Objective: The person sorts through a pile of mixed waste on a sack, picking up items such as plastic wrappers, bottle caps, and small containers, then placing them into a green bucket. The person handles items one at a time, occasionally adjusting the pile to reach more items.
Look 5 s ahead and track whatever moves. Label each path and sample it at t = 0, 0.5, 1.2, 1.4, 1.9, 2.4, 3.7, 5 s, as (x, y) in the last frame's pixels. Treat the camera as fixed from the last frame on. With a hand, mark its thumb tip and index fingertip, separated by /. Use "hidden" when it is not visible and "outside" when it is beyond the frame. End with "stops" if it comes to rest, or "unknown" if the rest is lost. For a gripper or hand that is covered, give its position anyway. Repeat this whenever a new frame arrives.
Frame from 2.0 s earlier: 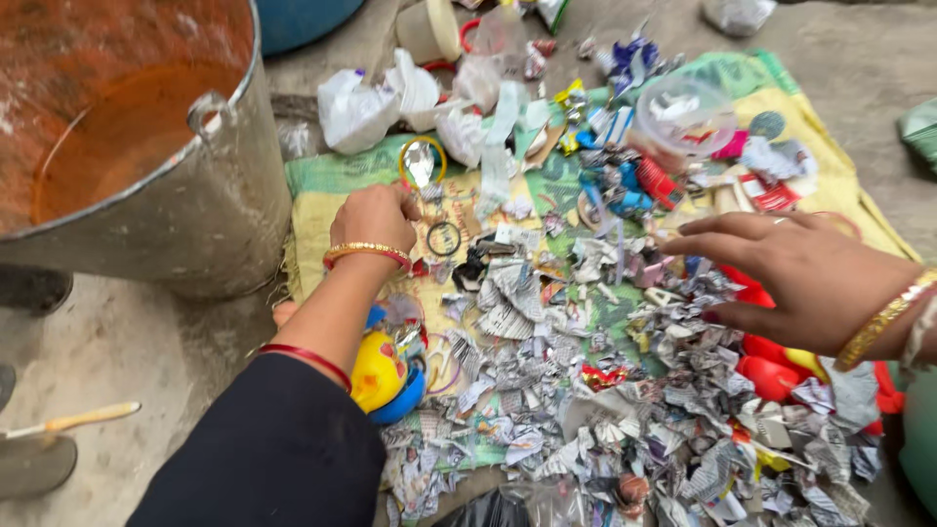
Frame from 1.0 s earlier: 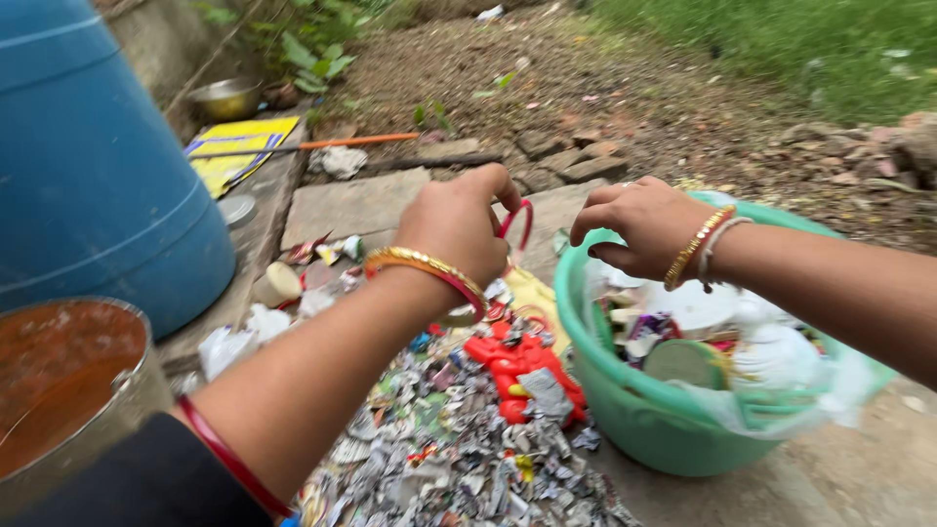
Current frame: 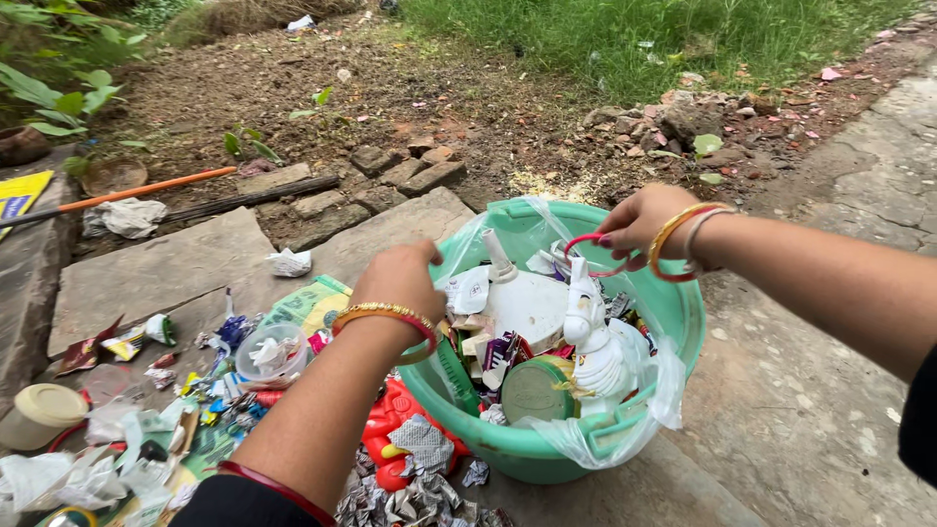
left hand: (435, 295)/(436, 262) (409, 332)/(418, 308) (423, 341)/(424, 307) (422, 343)/(423, 307) (424, 348)/(427, 309) (417, 333)/(420, 283) outside outside
right hand: (607, 242)/(599, 241) (606, 248)/(598, 250) (616, 269)/(614, 269) (613, 269)/(613, 262) (665, 277)/(646, 288) (618, 261)/(587, 259) outside/(98, 494) outside/(154, 496)

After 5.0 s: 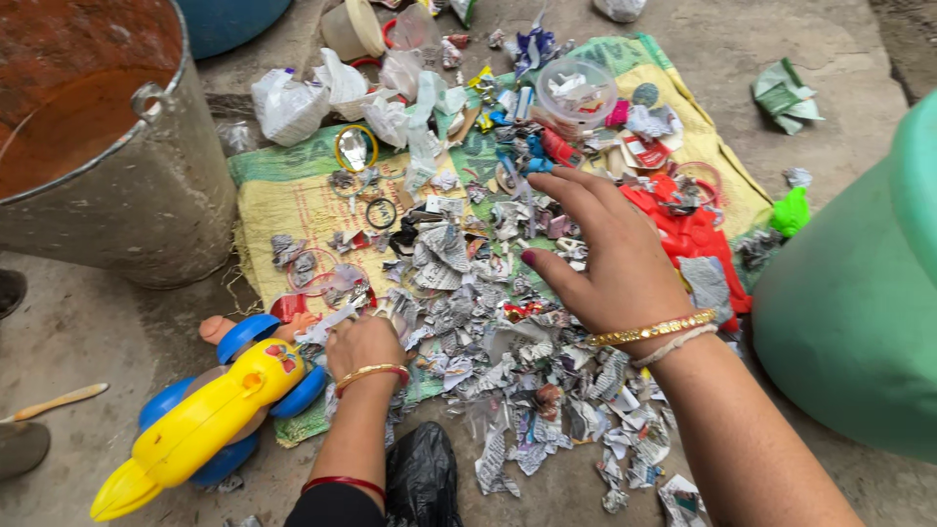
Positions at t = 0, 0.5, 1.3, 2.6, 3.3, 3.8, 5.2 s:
thin purple bangle: hidden (428, 160) outside hidden hidden hidden hidden
left hand: (394, 341)/(380, 335) (414, 180)/(404, 172) outside outside (756, 249)/(757, 218) (569, 265)/(612, 189) (388, 306)/(392, 305)
right hand: (530, 257)/(535, 179) (598, 253)/(616, 162) outside outside outside outside (561, 233)/(506, 175)

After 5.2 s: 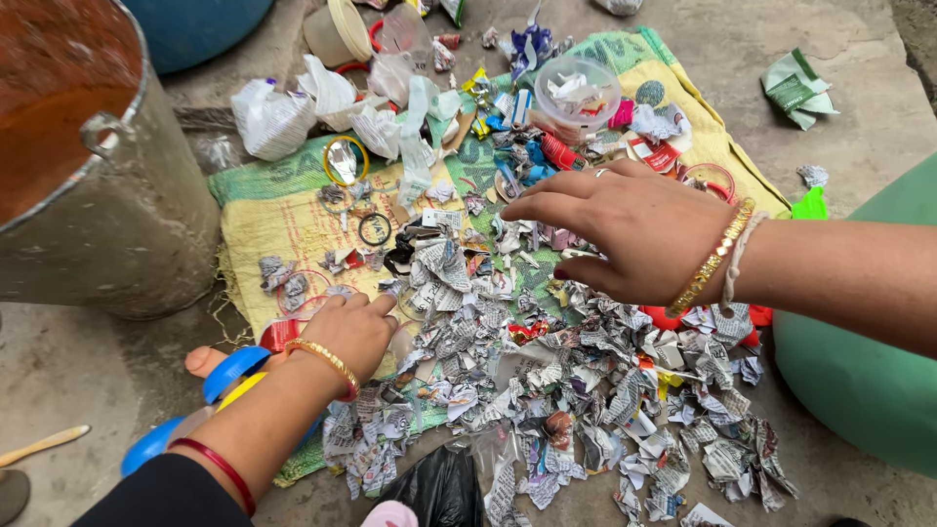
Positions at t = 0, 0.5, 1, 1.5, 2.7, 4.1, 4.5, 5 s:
thin gold bangle: hidden hidden (530, 122) outside hidden hidden hidden hidden
left hand: (379, 340)/(384, 337) (393, 333)/(394, 325) (449, 214)/(484, 103) outside outside outside (844, 243)/(905, 202) (496, 284)/(602, 216)
right hand: (564, 278)/(502, 213) (577, 278)/(517, 213) (895, 287)/(846, 138) outside outside outside outside (906, 225)/(899, 188)

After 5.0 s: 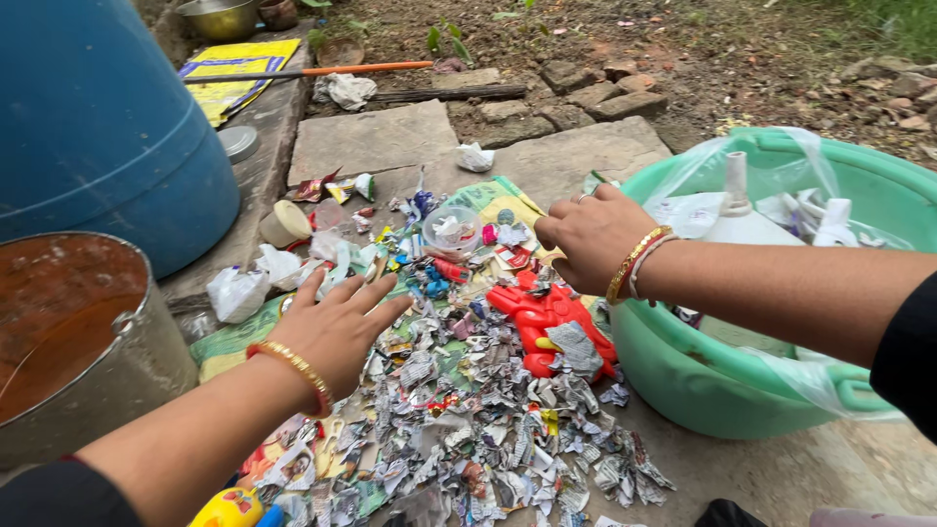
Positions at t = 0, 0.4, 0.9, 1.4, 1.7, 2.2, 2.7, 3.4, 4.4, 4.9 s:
crumpled newspaper scrap: (426, 365) (426, 365) (426, 365) (426, 365) (425, 352) (414, 306) (390, 203) (478, 222) (438, 224) (446, 225)
left hand: (351, 342)/(410, 295) (321, 372)/(380, 318) (379, 373)/(415, 338) (385, 398)/(416, 378) (418, 376)/(435, 363) (383, 305)/(407, 261) (381, 267)/(363, 161) (451, 272)/(452, 176) (423, 221)/(416, 200) (415, 215)/(448, 243)
right hand: (562, 263)/(555, 247) (537, 276)/(523, 259) (504, 312)/(487, 294) (513, 305)/(482, 294) (519, 309)/(488, 298) (537, 297)/(502, 272) (521, 262)/(492, 190) (476, 274)/(449, 182) (431, 271)/(393, 195) (454, 231)/(455, 211)

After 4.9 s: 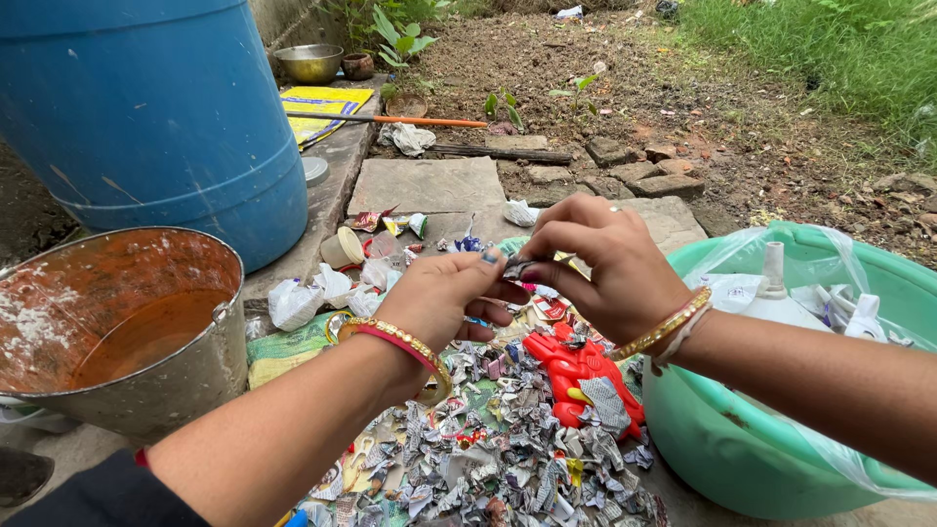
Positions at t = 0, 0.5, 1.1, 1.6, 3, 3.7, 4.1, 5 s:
crumpled newspaper scrap: (514, 268) (523, 266) (513, 285) (528, 293) (503, 362) (453, 394) (443, 419) (468, 362)
left hand: (496, 256)/(518, 283) (505, 258)/(532, 283) (505, 276)/(515, 300) (527, 292)/(521, 305) (502, 352)/(486, 347) (438, 390)/(444, 376) (432, 421)/(447, 406) (447, 363)/(471, 363)
right hand: (530, 273)/(533, 257) (530, 268)/(520, 254) (524, 309)/(503, 259) (537, 301)/(549, 289) (564, 382)/(527, 327) (556, 393)/(516, 341) (543, 402)/(502, 361) (584, 376)/(564, 357)

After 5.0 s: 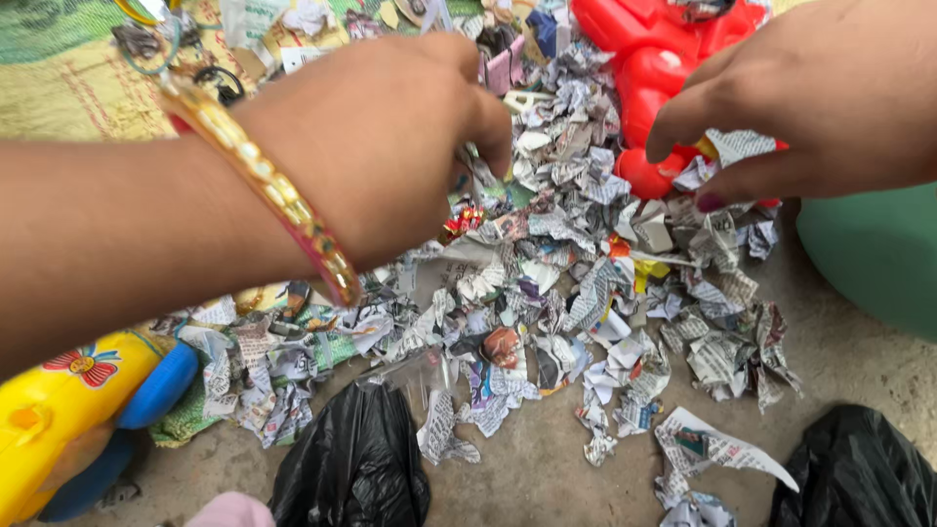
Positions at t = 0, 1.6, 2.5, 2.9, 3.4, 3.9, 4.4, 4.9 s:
crumpled newspaper scrap: (476, 173) outside hidden hidden hidden hidden hidden hidden
left hand: (422, 172)/(482, 171) outside outside (809, 154)/outside (686, 226)/(829, 160) (841, 168)/outside (406, 247)/(418, 200) (426, 169)/(430, 159)

